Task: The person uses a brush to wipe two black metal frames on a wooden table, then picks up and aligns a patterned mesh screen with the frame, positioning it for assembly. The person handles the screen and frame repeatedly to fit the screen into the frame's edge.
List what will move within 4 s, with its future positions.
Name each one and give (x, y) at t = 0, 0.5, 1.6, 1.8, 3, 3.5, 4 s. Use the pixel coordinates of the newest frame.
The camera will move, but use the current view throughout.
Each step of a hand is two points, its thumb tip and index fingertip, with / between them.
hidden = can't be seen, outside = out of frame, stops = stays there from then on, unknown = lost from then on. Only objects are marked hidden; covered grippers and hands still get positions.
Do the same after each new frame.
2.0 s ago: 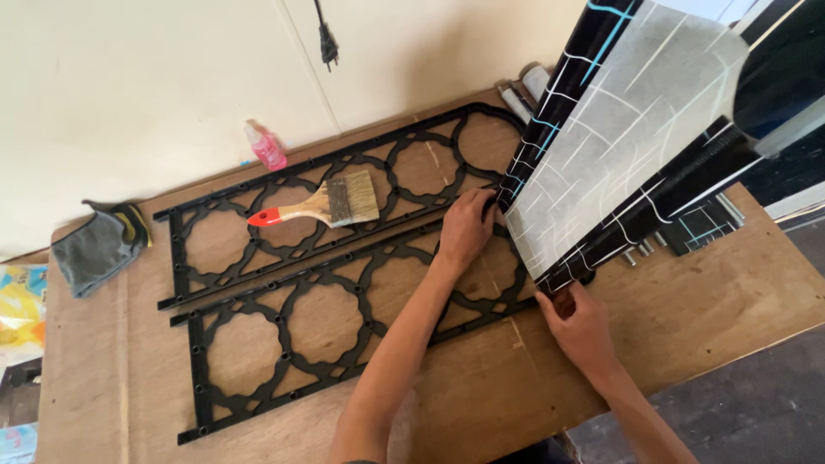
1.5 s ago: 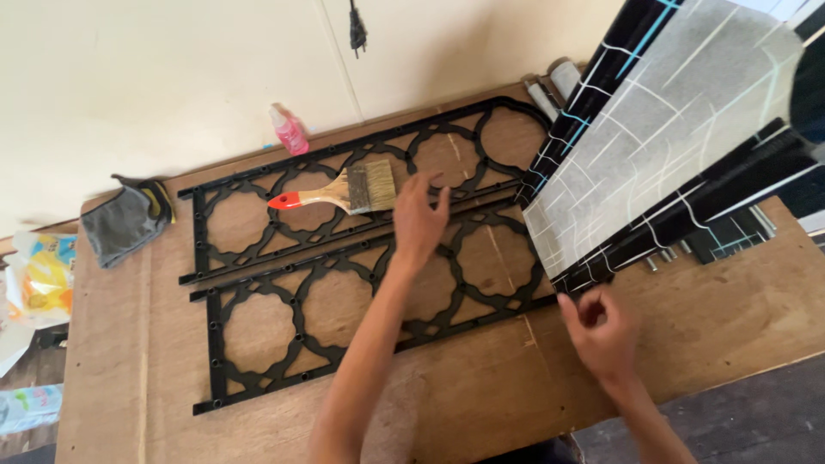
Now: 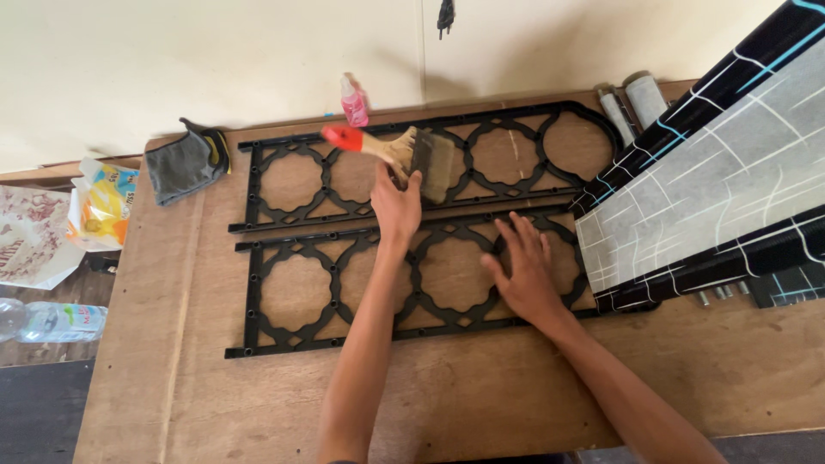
paintbrush with red-tipped handle: (400, 155) (462, 200) (469, 203) (480, 211) (480, 219) (473, 212) (479, 219)
left hand: (418, 174)/(399, 164) (465, 224)/(452, 204) (488, 229)/(464, 202) (491, 244)/(473, 214) (489, 258)/(473, 220) (482, 250)/(465, 221) (483, 259)/(467, 228)
right hand: (486, 258)/(501, 221) (531, 233)/(528, 208) (535, 235)/(530, 205) (535, 234)/(530, 204) (538, 229)/(528, 202) (552, 222)/(523, 200) (551, 225)/(523, 201)

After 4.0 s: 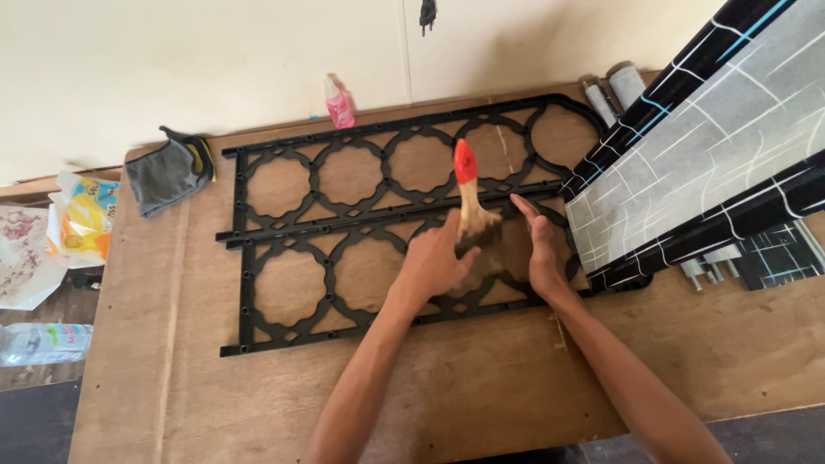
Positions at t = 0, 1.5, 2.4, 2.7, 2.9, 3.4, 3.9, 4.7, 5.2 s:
paintbrush with red-tipped handle: (473, 215) (487, 250) (476, 217) (454, 204) (458, 209) (402, 195) (390, 179) (383, 159) (383, 159)
left hand: (478, 254)/(461, 225) (486, 280)/(480, 241) (485, 253)/(466, 219) (468, 234)/(445, 211) (473, 236)/(447, 210) (422, 211)/(406, 193) (412, 199)/(386, 186) (535, 234)/(515, 207) (645, 326)/(636, 314)
right hand: (544, 218)/(515, 196) (541, 217)/(518, 194) (535, 218)/(517, 195) (534, 217)/(516, 195) (534, 218)/(516, 195) (533, 220)/(518, 196) (522, 221)/(513, 196) (577, 305)/(572, 278) (713, 234)/(732, 221)

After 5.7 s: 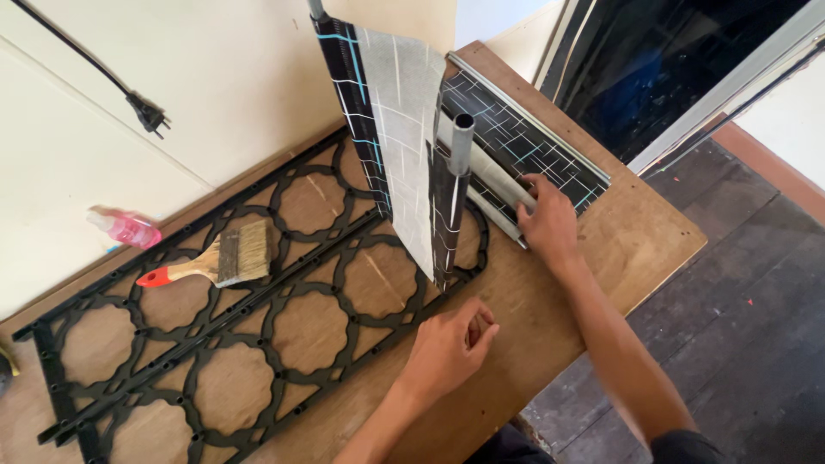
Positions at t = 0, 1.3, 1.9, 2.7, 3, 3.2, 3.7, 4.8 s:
paintbrush with red-tipped handle: (215, 260) (215, 260) (215, 260) (215, 260) (215, 260) (215, 260) (231, 266) outside
patterned fabric panel with rods: (490, 170) (602, 158) (247, 286) (178, 273) (154, 275) (130, 284) (119, 300) (116, 324)
left hand: (494, 330)/(486, 322) (488, 346)/(482, 334) (382, 426)/(365, 353) (234, 308)/(237, 303) (207, 314)/(209, 303) (182, 321)/(185, 310) (149, 338)/(147, 324) (119, 362)/(118, 346)
right hand: (518, 203)/(524, 182) (627, 259)/(621, 250) (502, 372)/(491, 350) (353, 336)/(343, 305) (346, 333)/(340, 309) (338, 355)/(335, 325) (264, 297)/(259, 245) outside/(89, 424)

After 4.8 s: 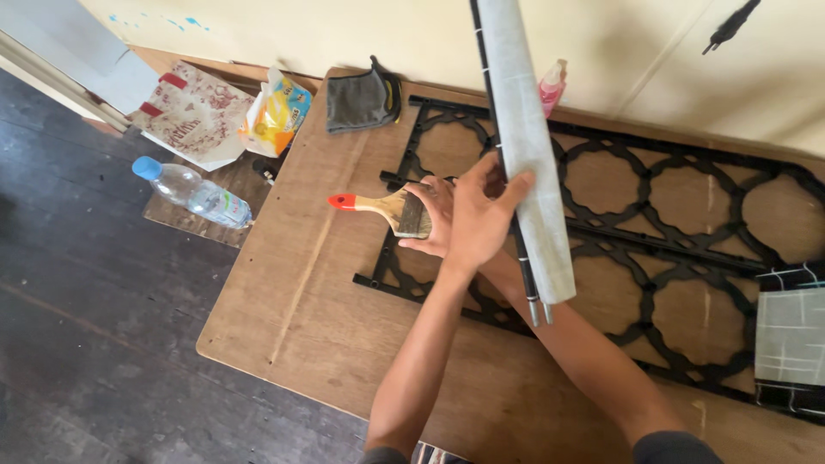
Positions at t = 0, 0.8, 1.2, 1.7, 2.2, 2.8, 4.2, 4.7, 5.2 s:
paintbrush with red-tipped handle: (392, 210) (449, 162) stops
black frame with ring pattern: (561, 299) (561, 299) (540, 268) (545, 268) (554, 264) (561, 252) (596, 159) (604, 151) (620, 161)
black frame with ring pattern: (593, 183) (593, 183) (593, 183) (593, 183) (593, 183) (593, 183) (593, 183) (593, 183) (619, 152)
patterned fabric panel with rods: (522, 142) (556, 136) (570, 155) (576, 152) (581, 153) (585, 156) (570, 160) (580, 151) (572, 144)
left hand: (530, 176)/(528, 162) (561, 187)/(559, 173) (573, 198)/(573, 185) (580, 197)/(578, 186) (582, 200)/(580, 188) (584, 203)/(581, 195) (572, 194)/(569, 186) (581, 197)/(577, 188) (578, 194)/(576, 185)
right hand: (403, 246)/(408, 186) (603, 253)/(618, 221) (610, 249)/(617, 225) (615, 250)/(625, 244) (621, 237)/(629, 230) (625, 227)/(634, 220) (633, 143)/(644, 140) (628, 133)/(642, 125) (580, 212)/(604, 190)

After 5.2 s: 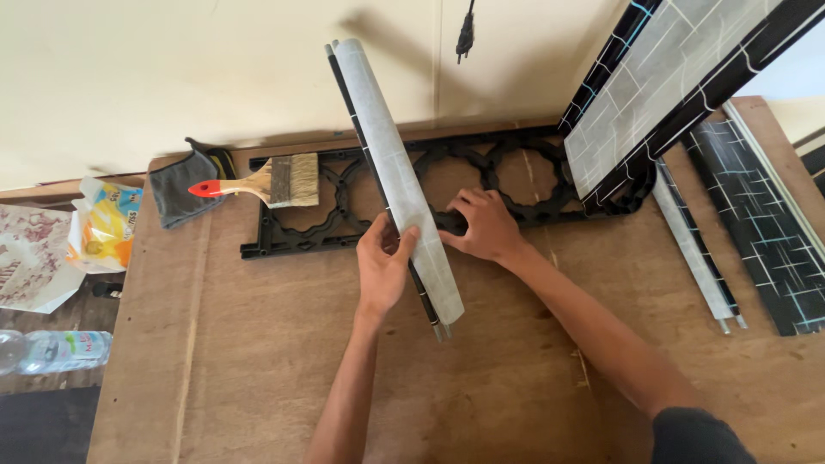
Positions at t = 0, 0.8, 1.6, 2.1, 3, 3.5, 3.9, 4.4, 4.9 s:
black frame with ring pattern: (428, 193) (435, 241) (400, 263) stops
black frame with ring pattern: (428, 184) (438, 235) (399, 260) stops
patterned fabric panel with rods: (393, 187) (411, 191) (460, 223) (486, 218) (470, 217) (462, 210) (452, 208) (448, 202) (446, 199)
left hand: (415, 228)/(413, 219) (430, 233)/(428, 223) (477, 235)/(467, 236) (465, 234)/(466, 244) (455, 231)/(458, 227) (448, 231)/(452, 226) (433, 231)/(437, 229) (423, 238)/(427, 237) (424, 243)/(432, 232)
right hand: (438, 236)/(451, 210) (446, 281)/(445, 254) (485, 258)/(484, 226) (504, 273)/(508, 235) (512, 271)/(517, 226) (522, 261)/(522, 227) (520, 256)/(517, 242) (529, 254)/(523, 250) (532, 257)/(526, 246)

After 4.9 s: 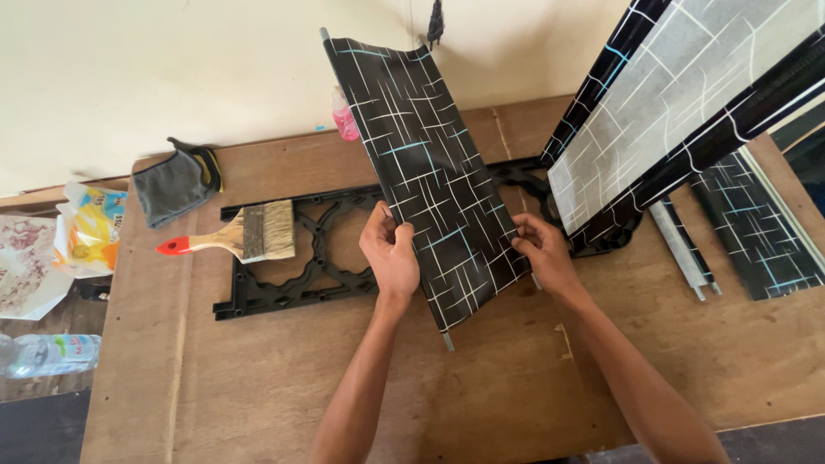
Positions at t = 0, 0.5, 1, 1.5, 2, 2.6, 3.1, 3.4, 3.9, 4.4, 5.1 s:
patterned fabric panel with rods: (425, 183) (428, 200) (429, 206) (424, 203) (421, 199) (373, 120) (348, 104) (368, 105) (371, 104) (385, 109) (424, 108)
left hand: (403, 225)/(411, 214) (414, 234)/(423, 214) (413, 231)/(421, 222) (405, 229)/(413, 220) (409, 232)/(415, 220) (383, 217)/(384, 202) (382, 206)/(377, 203) (406, 211)/(403, 208) (412, 215)/(409, 216) (423, 219)/(420, 215) (454, 230)/(448, 220)
right hand: (512, 239)/(506, 229) (512, 239)/(505, 224) (509, 240)/(504, 222) (509, 238)/(505, 219) (509, 237)/(506, 219) (494, 184)/(491, 160) (454, 144)/(449, 126) (462, 151)/(457, 133) (458, 151)/(453, 135) (464, 154)/(460, 138) (464, 160)/(459, 148)

